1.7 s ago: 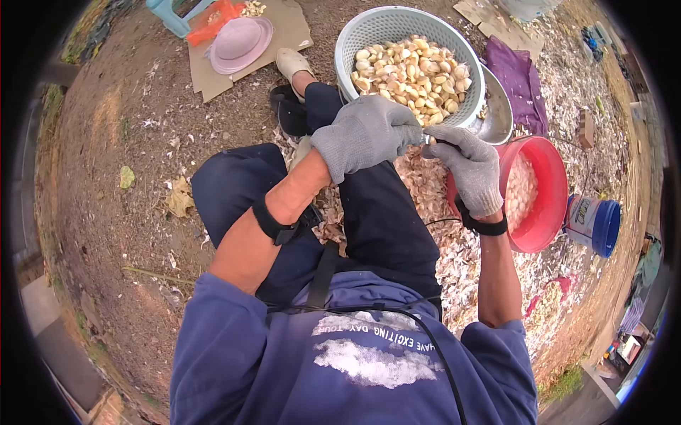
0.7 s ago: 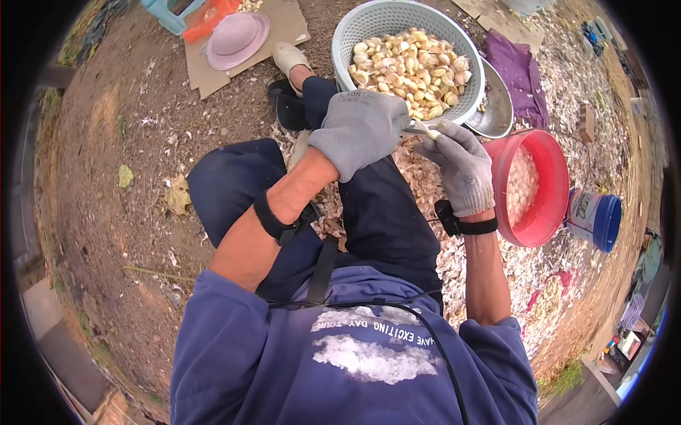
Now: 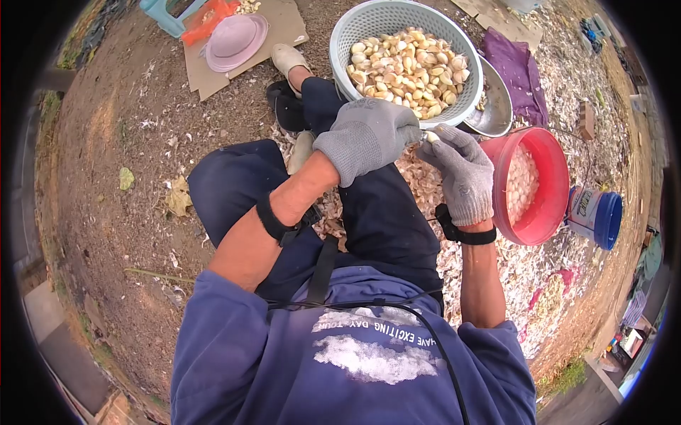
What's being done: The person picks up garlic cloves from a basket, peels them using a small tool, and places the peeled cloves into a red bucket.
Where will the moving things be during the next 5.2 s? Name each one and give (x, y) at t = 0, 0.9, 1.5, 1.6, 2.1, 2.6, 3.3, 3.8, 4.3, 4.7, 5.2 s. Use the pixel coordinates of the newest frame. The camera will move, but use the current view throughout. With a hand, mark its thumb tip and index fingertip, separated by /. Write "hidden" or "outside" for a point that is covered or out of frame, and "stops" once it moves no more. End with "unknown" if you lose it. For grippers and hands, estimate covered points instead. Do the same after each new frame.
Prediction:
small metal peeling tool: (422, 135) (426, 145) (422, 153) (422, 150) (420, 137) (416, 137) (423, 153) (427, 158) (429, 154) stops
garlic clove: (431, 137) (432, 147) (431, 154) (431, 154) (429, 154) (431, 151) (430, 159) (438, 164) (438, 159) (437, 153) (443, 149)
left hand: (414, 134)/(408, 130) (414, 151)/(421, 136) (411, 151)/(410, 143) (411, 148)/(410, 141) (409, 136)/(405, 130) (407, 134)/(400, 128) (411, 148)/(408, 145) (417, 150)/(420, 154) (421, 150)/(420, 151) (419, 147)/(418, 149) (421, 145)/(419, 144)
right hand: (442, 141)/(440, 129) (439, 149)/(433, 138) (439, 157)/(432, 144) (440, 156)/(433, 143) (436, 155)/(430, 144) (441, 159)/(433, 146) (443, 161)/(429, 147) (446, 167)/(429, 151) (446, 164)/(432, 149) (437, 161)/(430, 143) (448, 153)/(431, 135)

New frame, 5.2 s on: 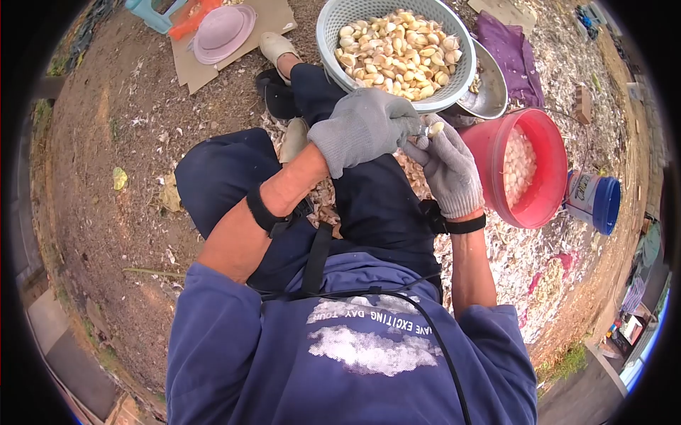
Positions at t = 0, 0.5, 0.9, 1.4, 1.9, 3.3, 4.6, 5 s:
small metal peeling tool: (424, 130) (431, 160) (429, 134) (422, 136) (420, 135) hidden hidden hidden
small garlic piece: hidden hidden hidden hidden hidden hidden (424, 74) (416, 88)
left hand: (414, 125)/(412, 125) (417, 151)/(413, 144) (421, 139)/(416, 127) (407, 138)/(409, 126) (407, 133)/(405, 126) (390, 137)/(381, 133) (379, 108)/(375, 105) (386, 94)/(372, 95)
right hand: (442, 132)/(424, 115) (459, 135)/(449, 120) (451, 139)/(442, 124) (441, 138)/(432, 125) (442, 143)/(433, 128) (412, 77)/(416, 72) (425, 82)/(424, 69) (418, 100)/(420, 81)

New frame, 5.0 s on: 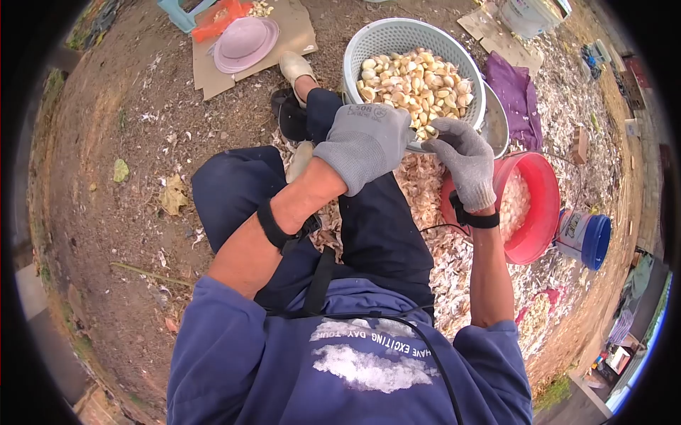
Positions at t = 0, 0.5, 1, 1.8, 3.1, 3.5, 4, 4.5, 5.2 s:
small metal peeling tool: hidden hidden hidden hidden (426, 141) (426, 144) (423, 157) hidden hidden
small garlic piece: (432, 131) (504, 108) hidden hidden hidden hidden hidden hidden hidden
garlic clove: hidden hidden hidden hidden (439, 142) (432, 152) (428, 164) (430, 177) (429, 164)
left hand: (406, 134)/(391, 132) (409, 139)/(394, 135) (405, 149)/(391, 142) (392, 148)/(388, 143) (413, 141)/(404, 135) (419, 148)/(409, 138) (413, 159)/(407, 148) (413, 174)/(411, 164) (416, 163)/(414, 156)
right hand: (433, 143)/(436, 124) (508, 118)/(515, 104) (456, 116)/(453, 106) (438, 104)/(439, 99) (443, 148)/(439, 133) (438, 157)/(434, 137) (438, 170)/(429, 146) (442, 182)/(429, 157) (429, 176)/(430, 157)

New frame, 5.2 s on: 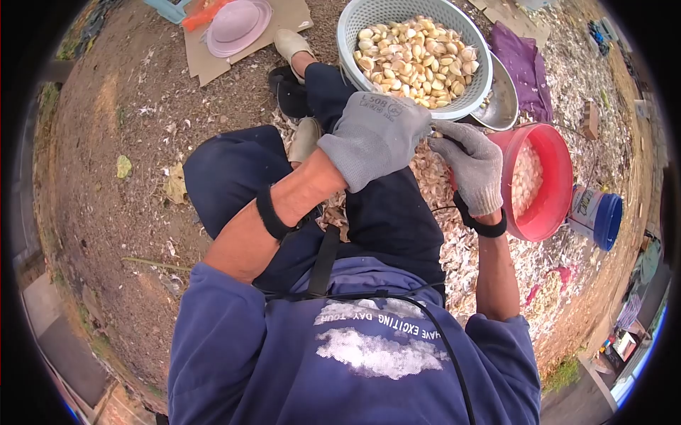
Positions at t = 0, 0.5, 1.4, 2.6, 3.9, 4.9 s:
small metal peeling tool: hidden (434, 126) (419, 117) (430, 136) (429, 136) (426, 146)
garlic clove: (434, 134) (441, 128) (441, 134) (439, 136) (437, 143) (434, 148)
left hand: (420, 132)/(417, 125) (425, 122)/(418, 118) (412, 113)/(403, 108) (423, 141)/(420, 132) (421, 141)/(414, 130) (420, 143)/(415, 137)
right hand: (435, 146)/(435, 126) (439, 136)/(436, 118) (446, 138)/(438, 122) (452, 140)/(441, 129) (443, 147)/(439, 134) (433, 155)/(432, 139)

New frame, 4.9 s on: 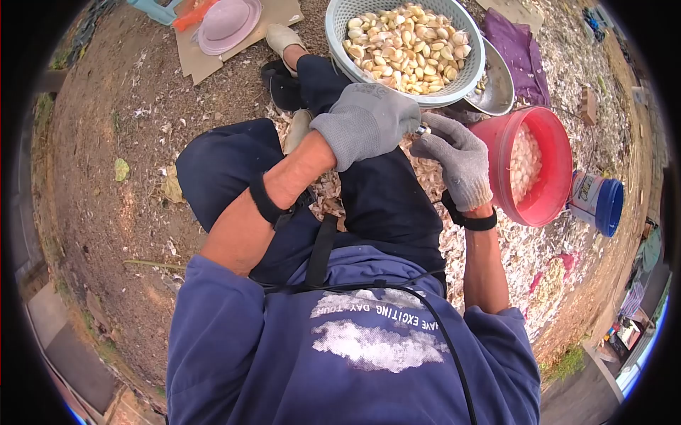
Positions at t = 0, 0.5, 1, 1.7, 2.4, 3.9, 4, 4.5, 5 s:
small metal peeling tool: (419, 130) (419, 125) (416, 118) (410, 102) (426, 122) (413, 100) (413, 107) (420, 130) (417, 135)
garlic clove: (427, 131) (427, 127) (432, 126) (440, 127) (432, 126) (425, 137) (427, 136) (427, 136) (419, 142)
left hand: (412, 126)/(407, 121) (411, 122)/(406, 115) (407, 114)/(402, 110) (396, 98)/(391, 94) (411, 128)/(417, 114) (402, 102)/(396, 97) (399, 103)/(394, 98) (409, 134)/(404, 122) (402, 134)/(403, 129)
right hand: (426, 138)/(425, 122) (434, 133)/(428, 119) (433, 130)/(430, 117) (453, 128)/(442, 116) (447, 127)/(435, 120) (437, 133)/(425, 129) (439, 132)/(427, 129) (439, 133)/(430, 130) (430, 137)/(422, 135)

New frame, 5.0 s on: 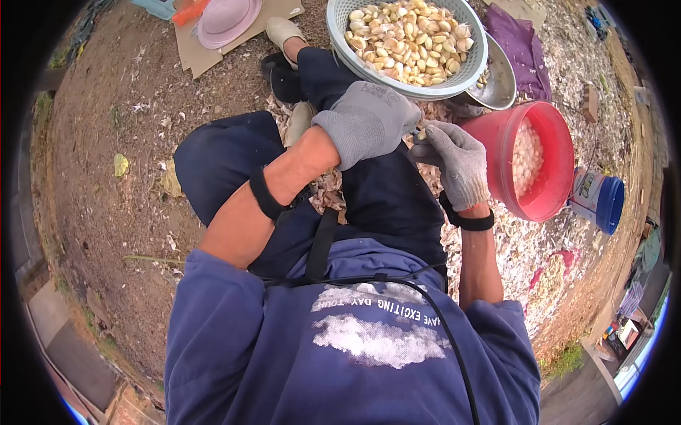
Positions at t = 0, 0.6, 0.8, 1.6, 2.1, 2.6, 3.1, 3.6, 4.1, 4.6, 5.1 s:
small metal peeling tool: (419, 126) (419, 111) (419, 106) (440, 121) (434, 124) (432, 127) (430, 128) (445, 149) (420, 92) (429, 71) (438, 50)
garlic clove: (421, 134) (425, 133) (431, 130) (449, 128) (441, 129) (440, 132) (468, 128) hidden hidden hidden hidden
left hand: (404, 125)/(405, 120) (410, 108)/(407, 100) (411, 105)/(405, 98) (431, 125)/(427, 114) (424, 122)/(423, 114) (422, 123)/(420, 116) (422, 125)/(418, 117) (437, 142)/(444, 142) (408, 99)/(403, 93) (404, 46)/(395, 44) (425, 52)/(417, 46)
right hand: (433, 129)/(425, 127) (434, 132)/(424, 128) (441, 129)/(430, 128) (465, 130)/(449, 128) (455, 132)/(436, 127) (448, 134)/(430, 127) (475, 132)/(463, 123) (537, 164)/(543, 153) (458, 70)/(456, 57) (433, 53)/(435, 52) (472, 55)/(454, 44)

